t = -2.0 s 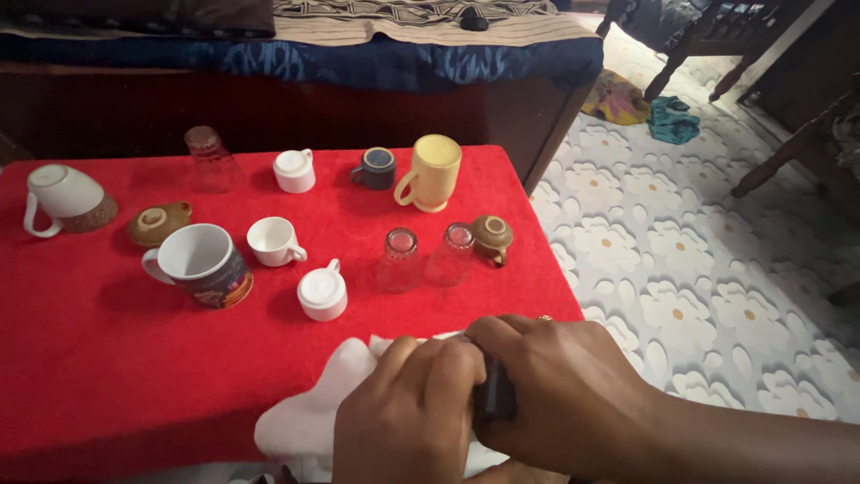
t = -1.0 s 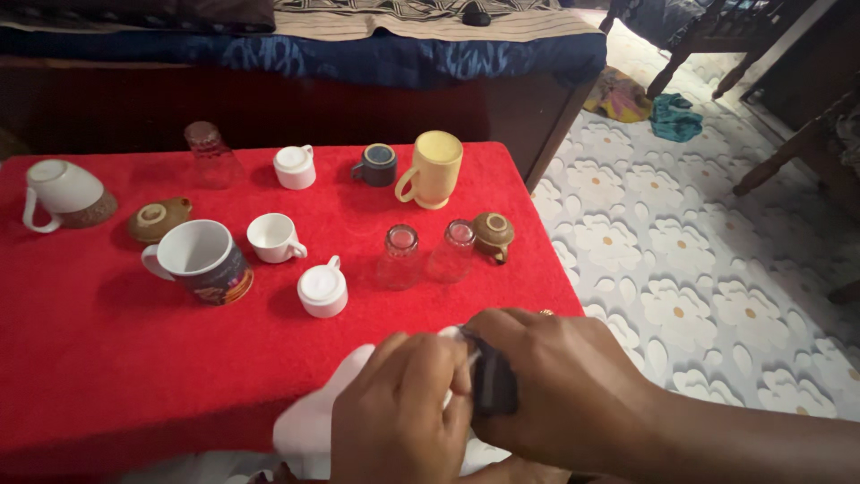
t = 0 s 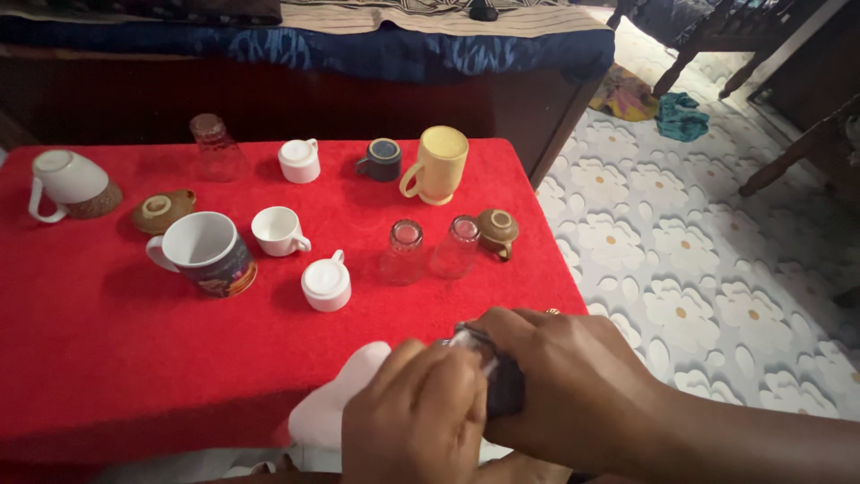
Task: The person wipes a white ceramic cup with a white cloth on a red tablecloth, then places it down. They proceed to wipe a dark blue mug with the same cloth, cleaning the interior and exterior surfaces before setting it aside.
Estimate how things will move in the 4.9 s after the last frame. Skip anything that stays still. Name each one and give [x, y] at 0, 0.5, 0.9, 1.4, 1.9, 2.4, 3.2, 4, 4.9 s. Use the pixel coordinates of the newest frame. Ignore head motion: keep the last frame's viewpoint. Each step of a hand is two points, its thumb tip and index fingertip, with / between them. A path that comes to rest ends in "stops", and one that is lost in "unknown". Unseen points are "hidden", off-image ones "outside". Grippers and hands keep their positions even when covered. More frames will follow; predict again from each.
dark blue-grey mug: [501, 379] [499, 385] [499, 388] [500, 387] [497, 361] [468, 351] [499, 358] [500, 332] [500, 364]
white cloth: [333, 401] [332, 404] [330, 401] [329, 404] [331, 426] [411, 382] [454, 355] [466, 391] [459, 391]
left hand: [468, 378]/[456, 391] [473, 376]/[458, 394] [473, 377]/[463, 384] [468, 383]/[461, 385] [469, 391]/[457, 408] [399, 297]/[380, 282] [443, 373]/[465, 336] [445, 376]/[464, 334] [444, 359]/[466, 314]
right hand: [477, 414]/[490, 347] [482, 422]/[487, 352] [476, 420]/[479, 349] [483, 419]/[485, 350] [490, 403]/[509, 346] [483, 414]/[461, 347] [502, 398]/[484, 332] [508, 376]/[486, 313] [505, 404]/[500, 339]

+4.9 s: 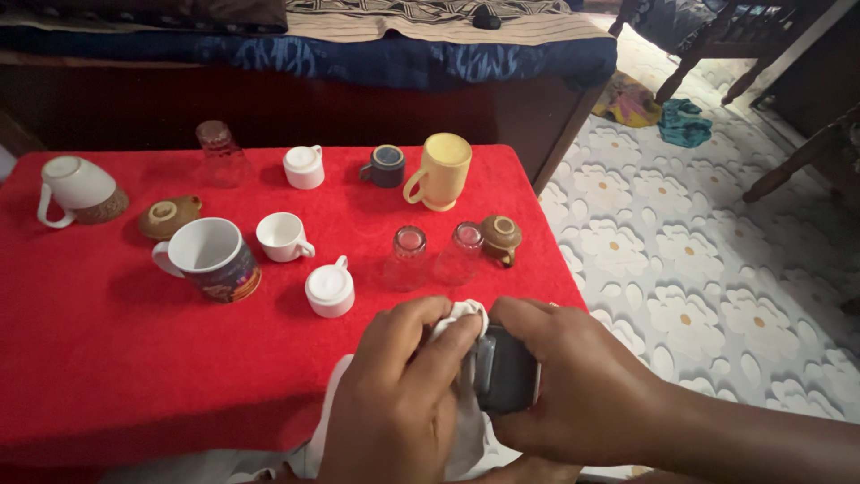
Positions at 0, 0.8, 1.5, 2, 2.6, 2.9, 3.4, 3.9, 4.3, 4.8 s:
dark blue-grey mug: [504, 370] [501, 368] [471, 405] [416, 361] [478, 422] [443, 400] [425, 358] [413, 347] [493, 407] [532, 438]
white cloth: [464, 397] [466, 368] [448, 317] [411, 443] [450, 348] [388, 451] [412, 439] [413, 438] [437, 357] [483, 388]
left hand: [449, 365]/[471, 321] [442, 358]/[451, 319] [406, 316]/[479, 326] [364, 330]/[386, 291] [441, 413]/[485, 361] [417, 360]/[452, 339] [397, 348]/[406, 336] [391, 345]/[398, 311] [458, 430]/[476, 358] [485, 444]/[510, 381]
right hand: [509, 410]/[504, 346] [490, 416]/[493, 348] [504, 470]/[483, 363] [498, 361]/[486, 328] [505, 363]/[489, 343] [514, 392]/[485, 325] [445, 454]/[437, 405] [480, 436]/[469, 402] [538, 282]/[547, 343] [489, 297]/[486, 334]

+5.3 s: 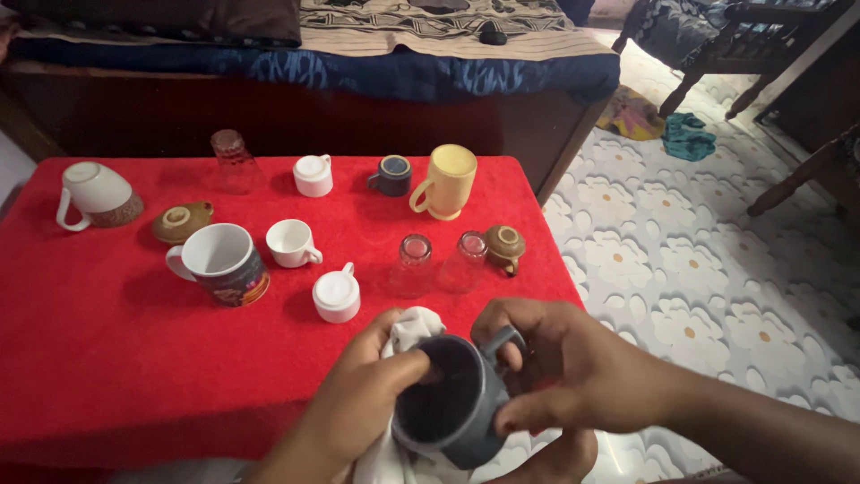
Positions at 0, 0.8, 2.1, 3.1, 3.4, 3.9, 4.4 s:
dark blue-grey mug: [450, 399] [493, 328] [491, 358] [509, 369] [492, 362] [482, 366] [485, 326]
white cloth: [396, 450] [399, 404] [467, 410] [397, 379] [475, 440] [463, 416] [410, 373]
left hand: [424, 360]/[439, 324] [359, 323]/[375, 296] [476, 419]/[481, 348] [495, 428]/[510, 365] [487, 420]/[502, 354] [482, 428]/[493, 348] [397, 330]/[404, 302]
right hand: [500, 418]/[490, 363] [545, 275]/[516, 297] [501, 413]/[520, 390] [509, 334]/[470, 338] [521, 424]/[464, 281] [518, 416]/[507, 373] [506, 382]/[500, 345]

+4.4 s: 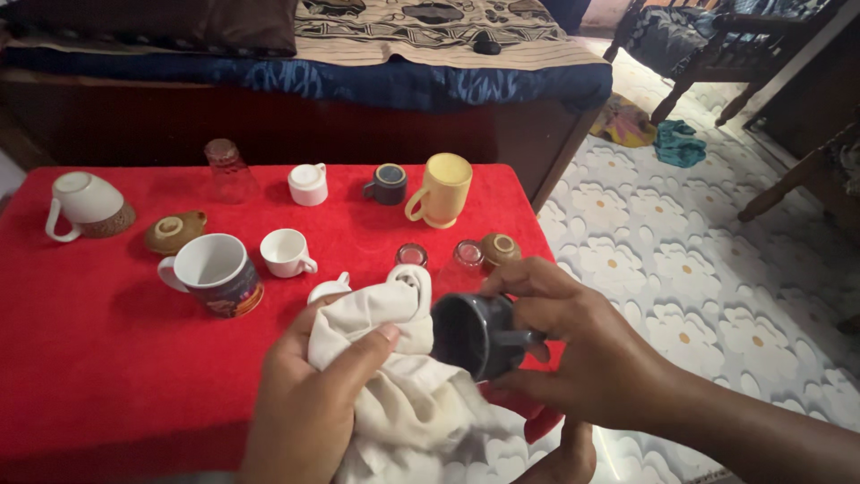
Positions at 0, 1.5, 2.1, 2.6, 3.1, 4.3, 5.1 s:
dark blue-grey mug: [477, 336] [556, 441] [528, 418] [486, 362] [461, 345] [477, 322] [424, 337]
white cloth: [403, 383] [402, 415] [373, 404] [426, 403] [466, 444] [436, 318] [423, 412]
left hand: [390, 340]/[398, 312] [500, 473]/[479, 469] [506, 470]/[504, 451] [478, 431]/[488, 364] [472, 397]/[487, 344] [450, 349]/[444, 293] [357, 298]/[390, 289]
right hand: [498, 392]/[492, 355] [493, 358]/[467, 423] [562, 472]/[506, 384] [516, 416]/[513, 388] [521, 406]/[522, 387] [521, 291]/[485, 324] [509, 319]/[486, 357]

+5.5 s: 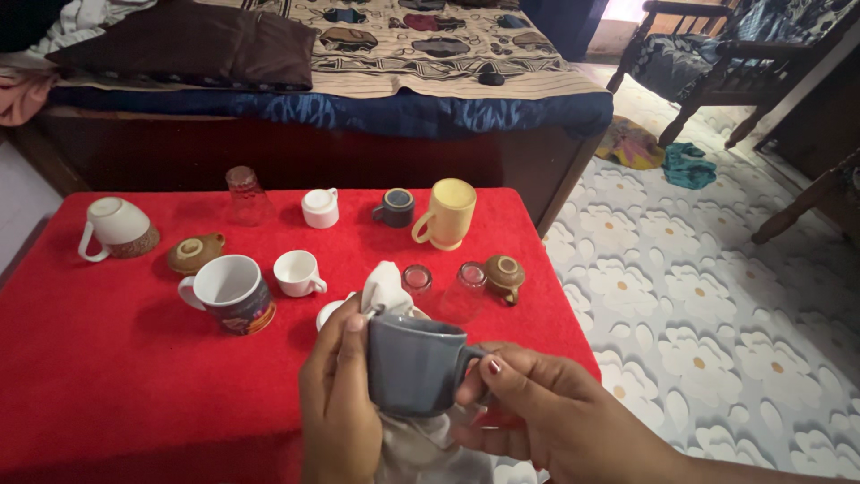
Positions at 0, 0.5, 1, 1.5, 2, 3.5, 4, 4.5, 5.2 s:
dark blue-grey mug: [417, 364] [423, 363] [456, 358] [426, 388] [444, 372] [461, 436] [424, 363] [400, 362] [430, 374]
white cloth: [414, 437] [380, 298] [385, 353] [442, 461] [445, 452] [423, 387] [441, 443] [408, 445] [411, 450]
left hand: [352, 321]/[380, 294] [364, 337]/[366, 290] [416, 366]/[420, 304] [374, 332]/[423, 330] [405, 343]/[434, 335] [437, 422]/[467, 384] [402, 352]/[407, 335] [382, 361]/[382, 333] [405, 385]/[431, 327]
right hand: [497, 359]/[470, 387] [491, 369]/[461, 387] [492, 370]/[467, 384] [496, 353]/[483, 380] [494, 334]/[485, 352] [486, 363]/[475, 351] [480, 356]/[482, 350] [451, 463]/[413, 432] [501, 373]/[493, 377]

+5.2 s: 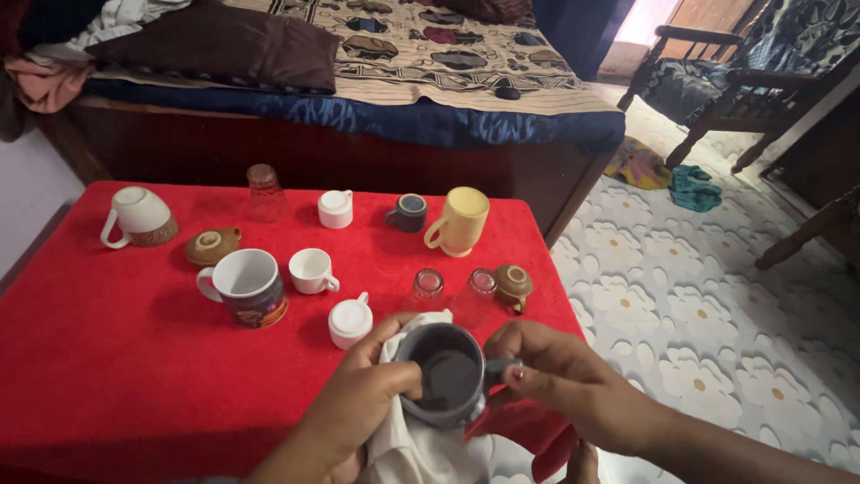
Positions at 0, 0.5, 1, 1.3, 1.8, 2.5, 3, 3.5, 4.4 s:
dark blue-grey mug: [441, 374] [461, 430] [450, 371] [414, 375] [410, 376] [470, 407] [445, 388] [414, 363] [506, 427]
white cloth: [419, 446] [417, 392] [445, 446] [421, 448] [412, 444] [438, 367] [422, 335] [374, 350] [470, 412]
left hand: [416, 383]/[441, 329] [446, 421]/[473, 380] [429, 368]/[436, 342] [387, 360]/[394, 343] [393, 370]/[392, 348] [447, 413]/[467, 362] [421, 360]/[434, 339] [387, 368]/[396, 346] [477, 430]/[497, 393]
right hand: [511, 374]/[503, 379] [492, 367]/[482, 367] [501, 348]/[507, 349] [462, 455]/[459, 417] [443, 437]/[449, 421] [496, 346]/[489, 354] [495, 357]/[499, 358] [446, 421]/[433, 418] [535, 312]/[516, 364]

